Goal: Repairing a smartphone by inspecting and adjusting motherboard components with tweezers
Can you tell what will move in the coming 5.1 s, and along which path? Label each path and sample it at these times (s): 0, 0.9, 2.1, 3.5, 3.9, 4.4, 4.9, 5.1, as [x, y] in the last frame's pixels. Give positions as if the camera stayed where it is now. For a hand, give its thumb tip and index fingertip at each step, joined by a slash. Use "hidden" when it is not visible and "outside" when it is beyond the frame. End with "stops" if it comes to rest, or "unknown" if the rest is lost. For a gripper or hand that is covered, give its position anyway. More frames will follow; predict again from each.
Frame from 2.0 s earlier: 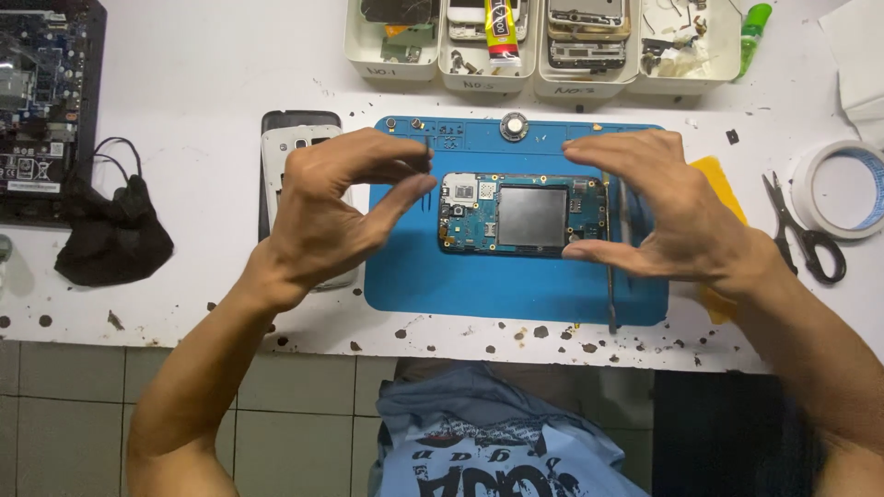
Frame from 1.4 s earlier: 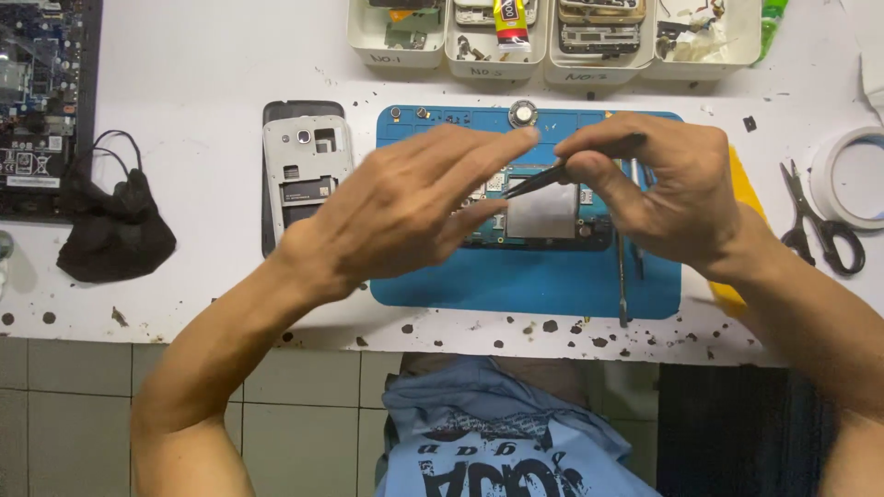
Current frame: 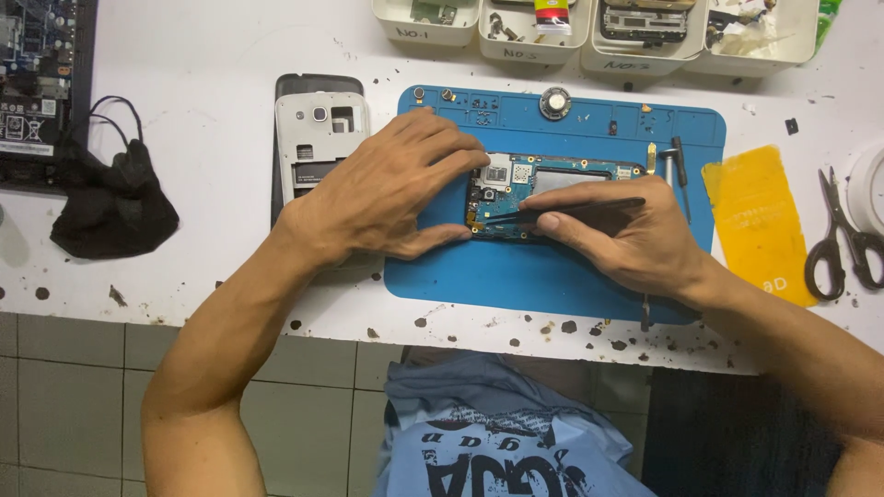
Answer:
black tweezers: [566, 210] [566, 211] [566, 122] [456, 143] [453, 143] [465, 132] [676, 94] [685, 101]
tiny flex-cable phone component: [472, 215] [474, 218] [471, 125] [419, 112] stops
left hand: [471, 240]/[486, 159] [472, 238]/[485, 160] [367, 59]/[330, 100] [363, 55]/[327, 100] [363, 55]/[326, 98] [365, 57]/[333, 92] [410, 91]/[397, 102] [426, 115]/[409, 125]
right hand: [540, 225]/[524, 206] [539, 225]/[527, 208] [534, 139]/[528, 113] [468, 169]/[443, 149] [484, 149]/[437, 151] [474, 165]/[458, 140] [690, 79]/[672, 77] [647, 115]/[666, 93]

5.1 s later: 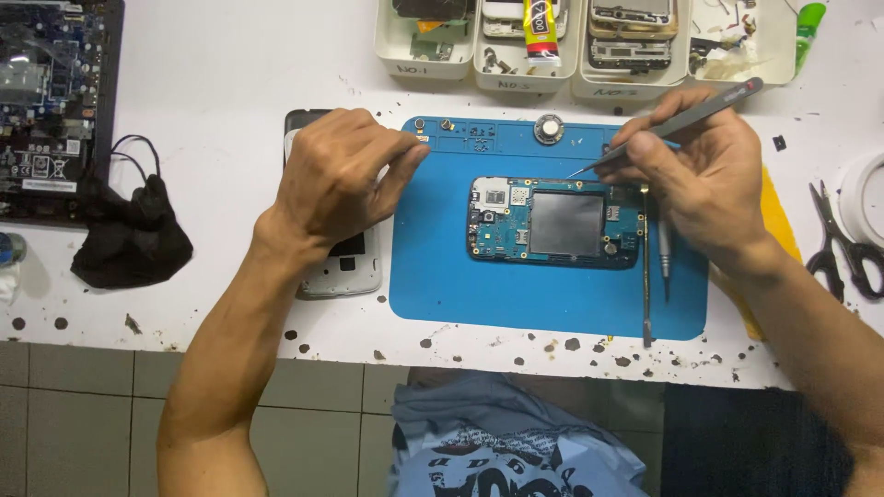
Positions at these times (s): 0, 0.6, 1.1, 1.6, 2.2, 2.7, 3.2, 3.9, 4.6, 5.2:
black tweezers: [668, 127] [621, 199] [598, 219] [596, 219] [595, 225] [612, 218] [693, 134] [710, 111] [726, 118] [663, 190]
left hand: [423, 147]/[407, 157] [455, 192]/[452, 170] [476, 251]/[477, 193] [474, 262]/[478, 191] [471, 261]/[478, 187] [472, 261]/[477, 187] [471, 262]/[482, 186] stops
right hand: [634, 140]/[650, 119] [580, 218]/[564, 193] [557, 234]/[546, 205] [555, 231]/[543, 208] [553, 238]/[540, 217] [581, 237]/[570, 214] [648, 147]/[641, 134] [656, 136]/[665, 113] [668, 141]/[657, 132] [600, 217]/[611, 168]

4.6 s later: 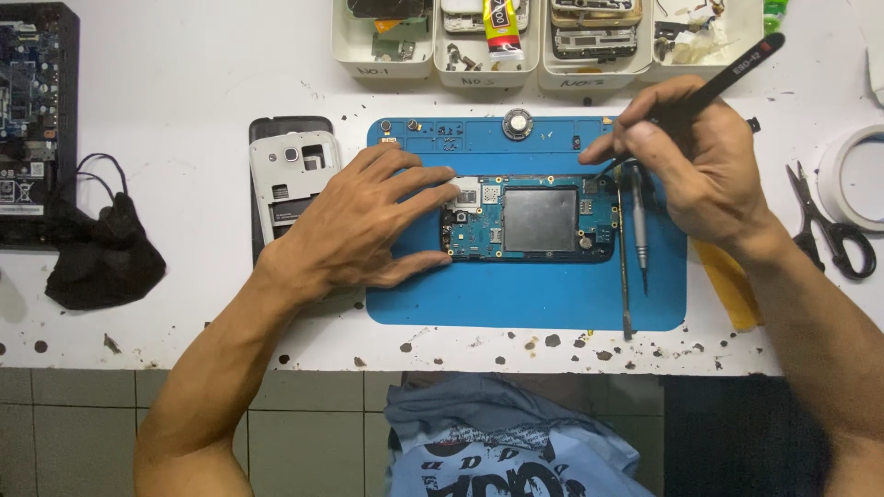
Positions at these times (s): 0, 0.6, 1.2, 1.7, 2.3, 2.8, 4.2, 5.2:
black tweezers: [688, 106] [635, 181] [629, 188] [626, 187] [629, 199] [631, 195] [635, 194] [752, 137]
left hand: [452, 263]/[456, 188] [452, 263]/[456, 187] [451, 263]/[456, 185] [451, 262]/[456, 186] [451, 263]/[454, 184] [452, 262]/[455, 185] [451, 262]/[455, 188] [428, 186]/[396, 193]
right hand: [633, 132]/[621, 123] [573, 212]/[582, 161] [576, 194]/[577, 170] [576, 192]/[581, 173] [586, 270]/[579, 170] [592, 255]/[579, 171] [591, 261]/[573, 175] [752, 95]/[649, 134]

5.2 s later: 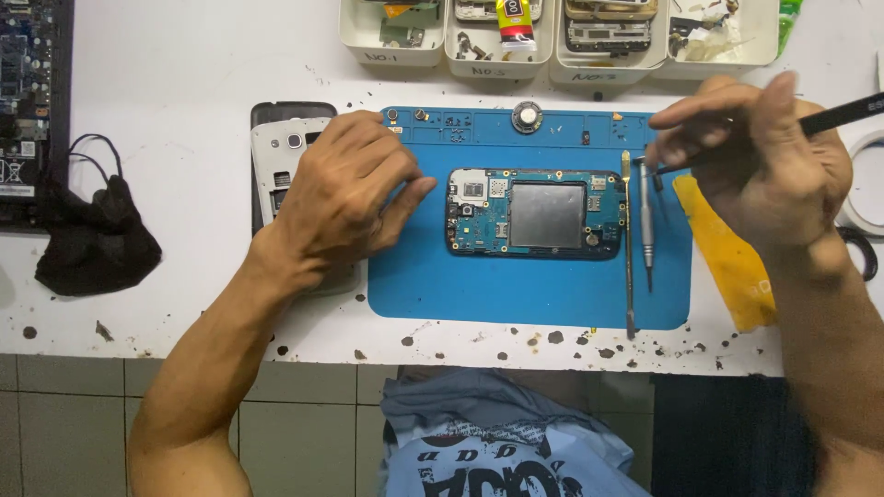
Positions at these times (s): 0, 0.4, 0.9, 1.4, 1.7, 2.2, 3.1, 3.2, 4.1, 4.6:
black tweezers: [771, 135] [588, 197] [546, 238] [542, 242] [545, 251] [545, 252] [572, 228] [599, 200] [664, 160] [655, 165]
left hand: [437, 177]/[404, 183] [442, 219]/[431, 177] [450, 251]/[448, 187] [450, 250]/[448, 189] [449, 250]/[447, 188] [451, 251]/[447, 188] [449, 251]/[446, 189] [449, 251]/[450, 186] [447, 226]/[447, 192] [437, 194]/[449, 186]
right hand: [774, 93]/[663, 130] [537, 219]/[526, 208] [505, 256]/[488, 242] [511, 256]/[489, 248] [522, 255]/[484, 246] [518, 249]/[483, 241] [511, 241]/[500, 229] [548, 217]/[531, 191] [606, 164]/[609, 152] [602, 171]/[600, 160]

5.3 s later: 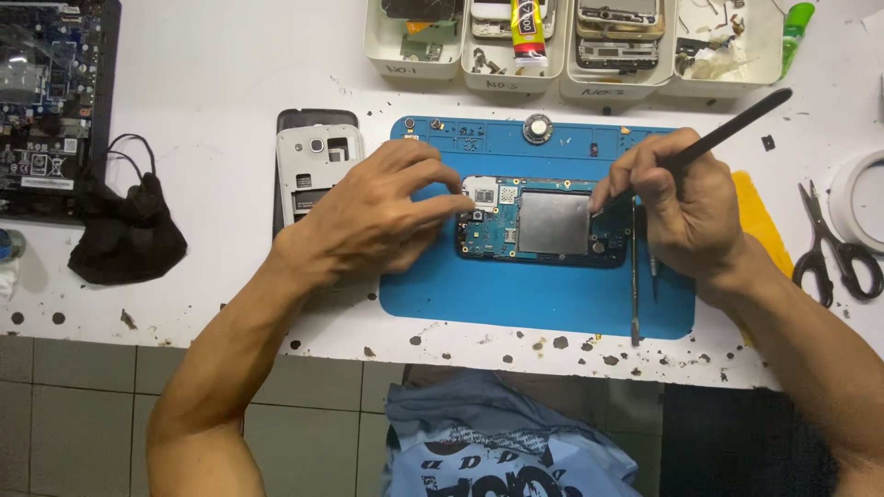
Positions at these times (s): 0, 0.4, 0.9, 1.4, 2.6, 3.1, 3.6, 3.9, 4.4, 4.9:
black tweezers: [691, 152] [672, 139] [628, 152] [635, 156] [563, 164] stops
left hand: [439, 214]/[471, 202] [425, 227]/[465, 228] [420, 224]/[443, 232] [422, 233]/[447, 233] [451, 189]/[432, 185] [449, 186]/[429, 186] [447, 183]/[423, 188] [443, 182]/[441, 172] [442, 175]/[433, 180] [467, 270]/[471, 178]
right hand: [647, 184]/[636, 174] [641, 174]/[619, 159] [611, 174]/[600, 137] [621, 159]/[605, 127] [576, 169]/[565, 149] [572, 171]/[559, 156] [567, 172]/[555, 155] [568, 175]/[556, 156] [609, 161]/[604, 137] [608, 279]/[607, 159]

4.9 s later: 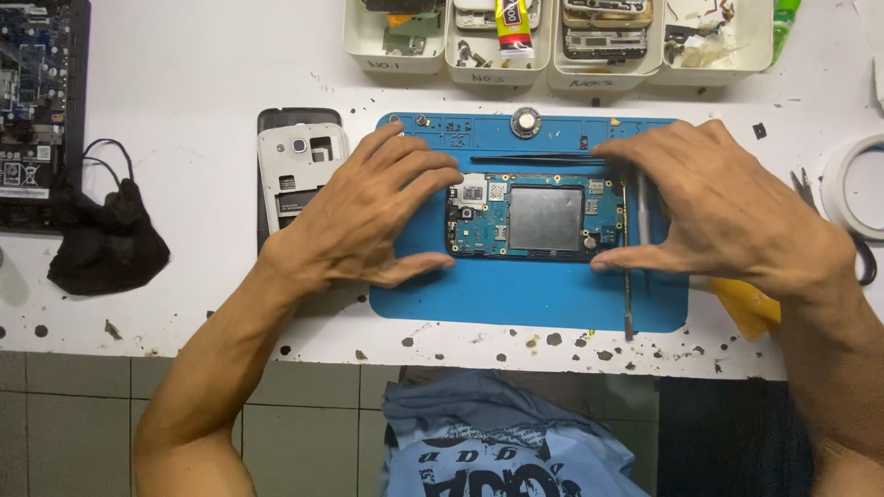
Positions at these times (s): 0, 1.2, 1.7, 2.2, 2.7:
right hand: [601, 274]/[596, 152] [597, 258]/[586, 151] [600, 254]/[590, 159] [600, 250]/[587, 160] [602, 256]/[589, 169]

